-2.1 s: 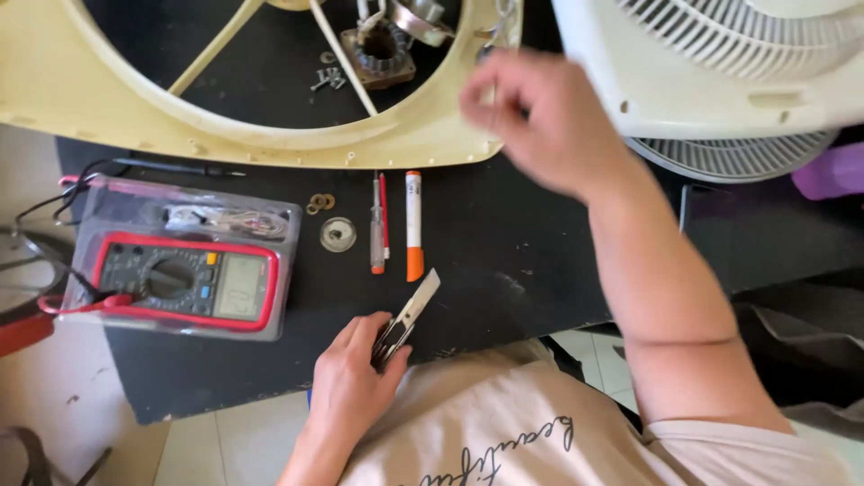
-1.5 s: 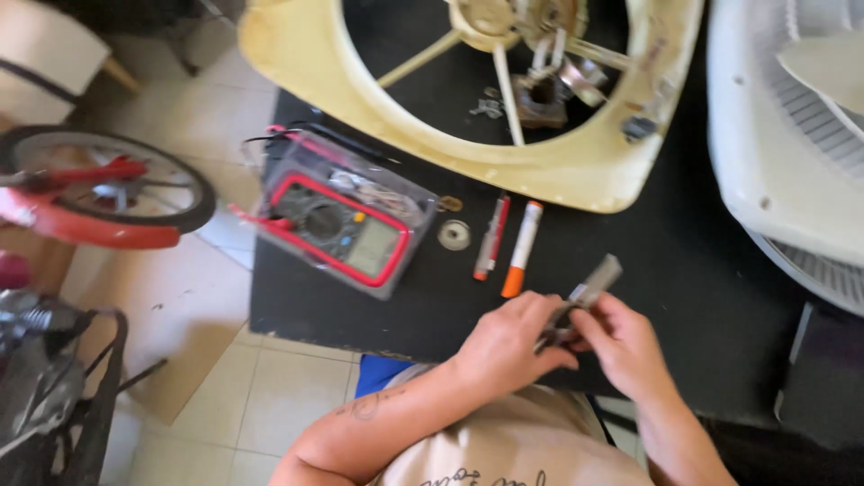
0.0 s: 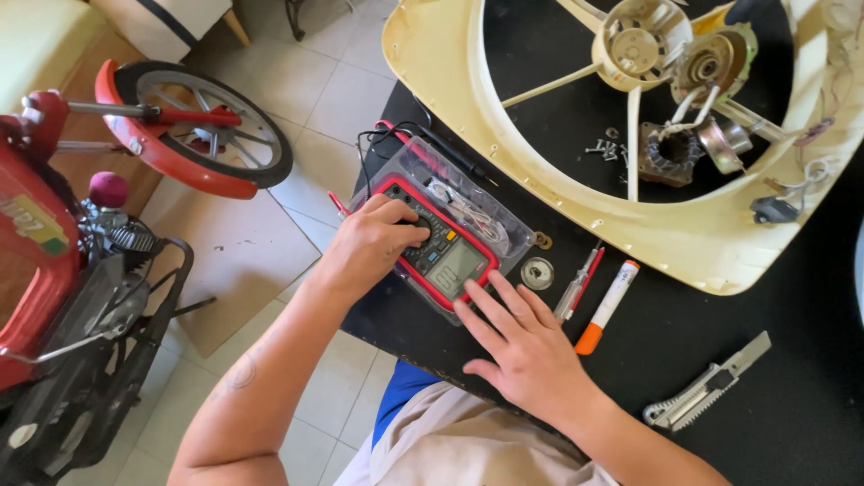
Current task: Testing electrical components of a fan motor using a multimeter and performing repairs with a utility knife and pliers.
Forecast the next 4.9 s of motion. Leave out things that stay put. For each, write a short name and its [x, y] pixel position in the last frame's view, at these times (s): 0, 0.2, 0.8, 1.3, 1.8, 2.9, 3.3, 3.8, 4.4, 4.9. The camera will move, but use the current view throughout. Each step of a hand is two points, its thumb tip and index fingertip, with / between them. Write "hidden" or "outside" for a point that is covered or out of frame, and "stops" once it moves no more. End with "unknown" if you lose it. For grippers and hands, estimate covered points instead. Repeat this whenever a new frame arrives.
black test probe: [455, 155] [455, 155] [455, 155] [455, 155] [455, 155] [455, 155] [455, 155] [455, 155] [455, 155] [420, 140]
left hand: [415, 236]/[425, 234] [417, 234]/[425, 233] [422, 230]/[424, 234] [424, 227]/[422, 232] [427, 225]/[418, 237] [423, 220]/[414, 235] [397, 221]/[396, 223] [387, 134]/[407, 120] [399, 138]/[433, 140] [394, 146]/[407, 135]

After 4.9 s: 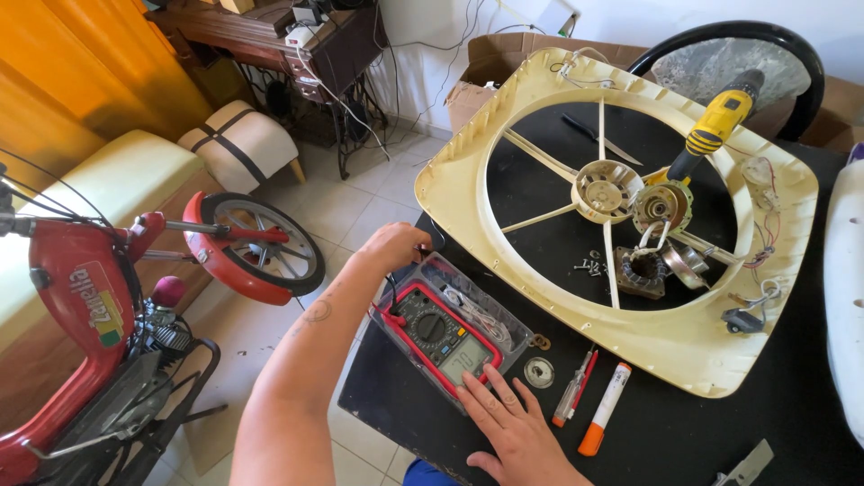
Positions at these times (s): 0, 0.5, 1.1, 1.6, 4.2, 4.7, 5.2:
red multimeter in clear plastic tray: [440, 336] [440, 336] [440, 347] [443, 357] [454, 354] stops
red test probe: hidden [398, 244] [377, 242] [371, 298] outside outside outside
black test probe: [439, 254] [407, 240] [375, 238] [375, 284] hidden hidden hidden
left hand: [418, 258]/[428, 250] [381, 239]/[380, 238] [381, 252]/[365, 263] [377, 314]/[367, 323] unknown
right hand: [466, 458]/[457, 387] [464, 455]/[456, 387] [457, 427]/[475, 412] [503, 382]/[515, 374] outside outside outside

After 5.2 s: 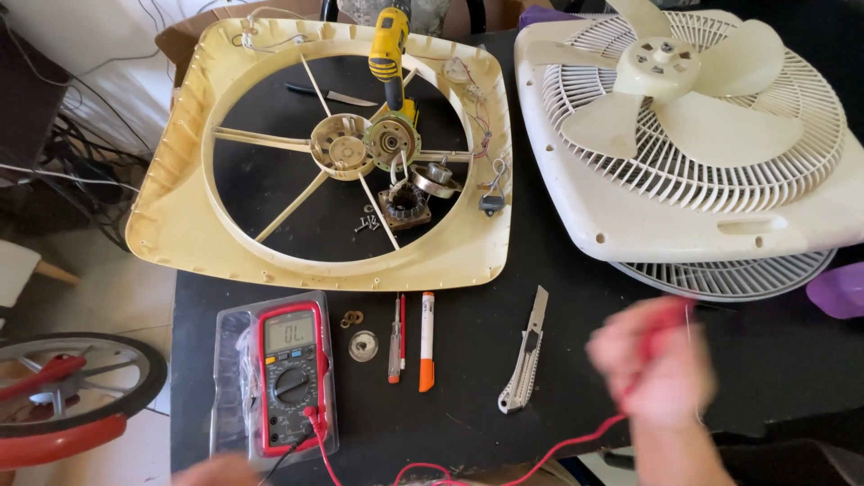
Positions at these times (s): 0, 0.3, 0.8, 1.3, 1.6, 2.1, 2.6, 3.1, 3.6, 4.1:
red test probe: [651, 337] [469, 383] [543, 265] [535, 260] [529, 263] [522, 266] [520, 269] [515, 272] [515, 273] [509, 276]
black test probe: hidden [384, 395] [347, 252] [391, 187] [395, 189] [395, 180] [399, 182] [409, 194] stops
right hand: [680, 334]/[638, 340] [472, 387]/[461, 396] [541, 263]/[514, 271] [540, 263]/[513, 277] [533, 268]/[507, 281] [528, 272]/[503, 285] [525, 273]/[501, 290] [519, 277]/[496, 292] [517, 279]/[497, 292] [510, 284]/[491, 292]

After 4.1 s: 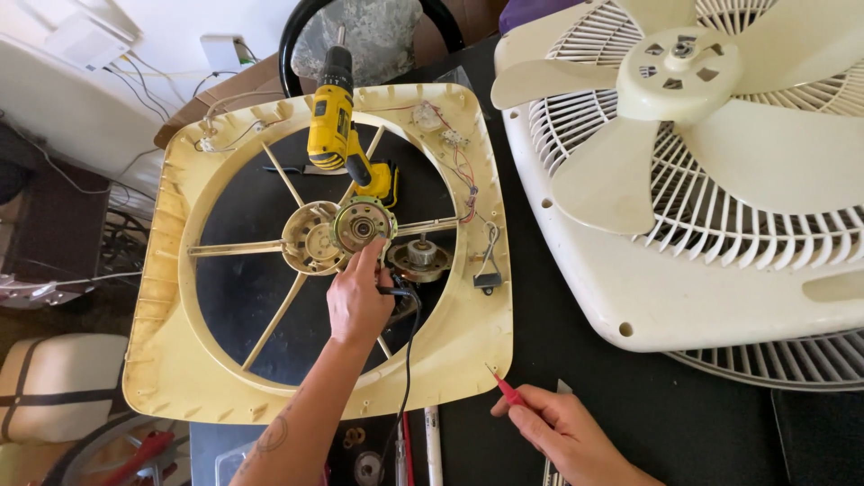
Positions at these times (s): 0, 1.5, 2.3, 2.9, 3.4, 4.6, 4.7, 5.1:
black test probe: [394, 289] [290, 345] [327, 324] [343, 322] [323, 316] [313, 297] [313, 298] [322, 303]
left hand: [376, 275]/[381, 242] [289, 324]/[326, 309] [349, 309]/[347, 302] [365, 304]/[357, 303] [353, 303]/[348, 301] [333, 285]/[337, 293] [332, 286]/[335, 295] [351, 292]/[347, 296]

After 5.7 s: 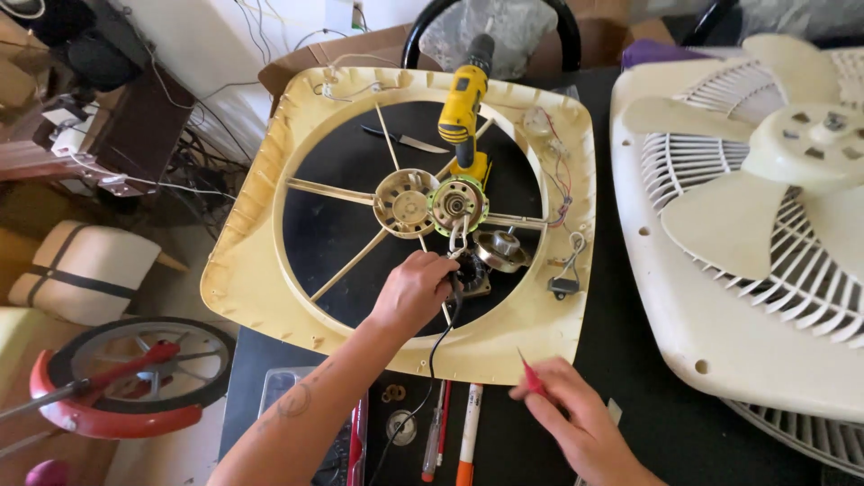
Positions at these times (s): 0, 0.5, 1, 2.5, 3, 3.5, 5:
red test probe: [535, 382] [442, 310] [446, 335] hidden hidden hidden [283, 76]
black test probe: [452, 283] [447, 284] [451, 312] [468, 269] [476, 270] [484, 266] [478, 257]
left hand: [441, 278]/[454, 265] [446, 279]/[453, 265] [444, 306]/[453, 297] unknown
right hand: [529, 389]/[509, 390] [431, 325]/[421, 312] [431, 312]/[425, 305] [463, 264]/[486, 255] [469, 268]/[472, 264] [477, 265]/[477, 258] [484, 260]/[482, 254]

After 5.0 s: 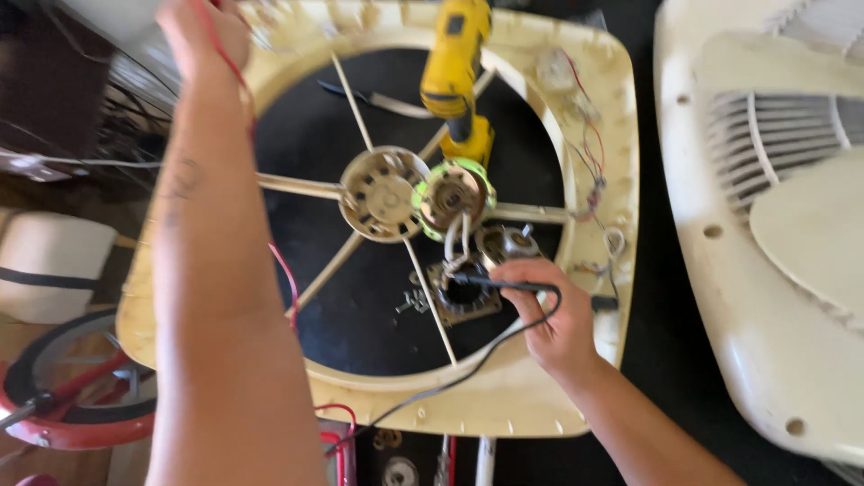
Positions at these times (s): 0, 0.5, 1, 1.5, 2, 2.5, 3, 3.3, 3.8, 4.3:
red test probe: [203, 14] [164, 19] [115, 27] [52, 36] [63, 48] [64, 53] [79, 48] [142, 37] [216, 9] [218, 4]

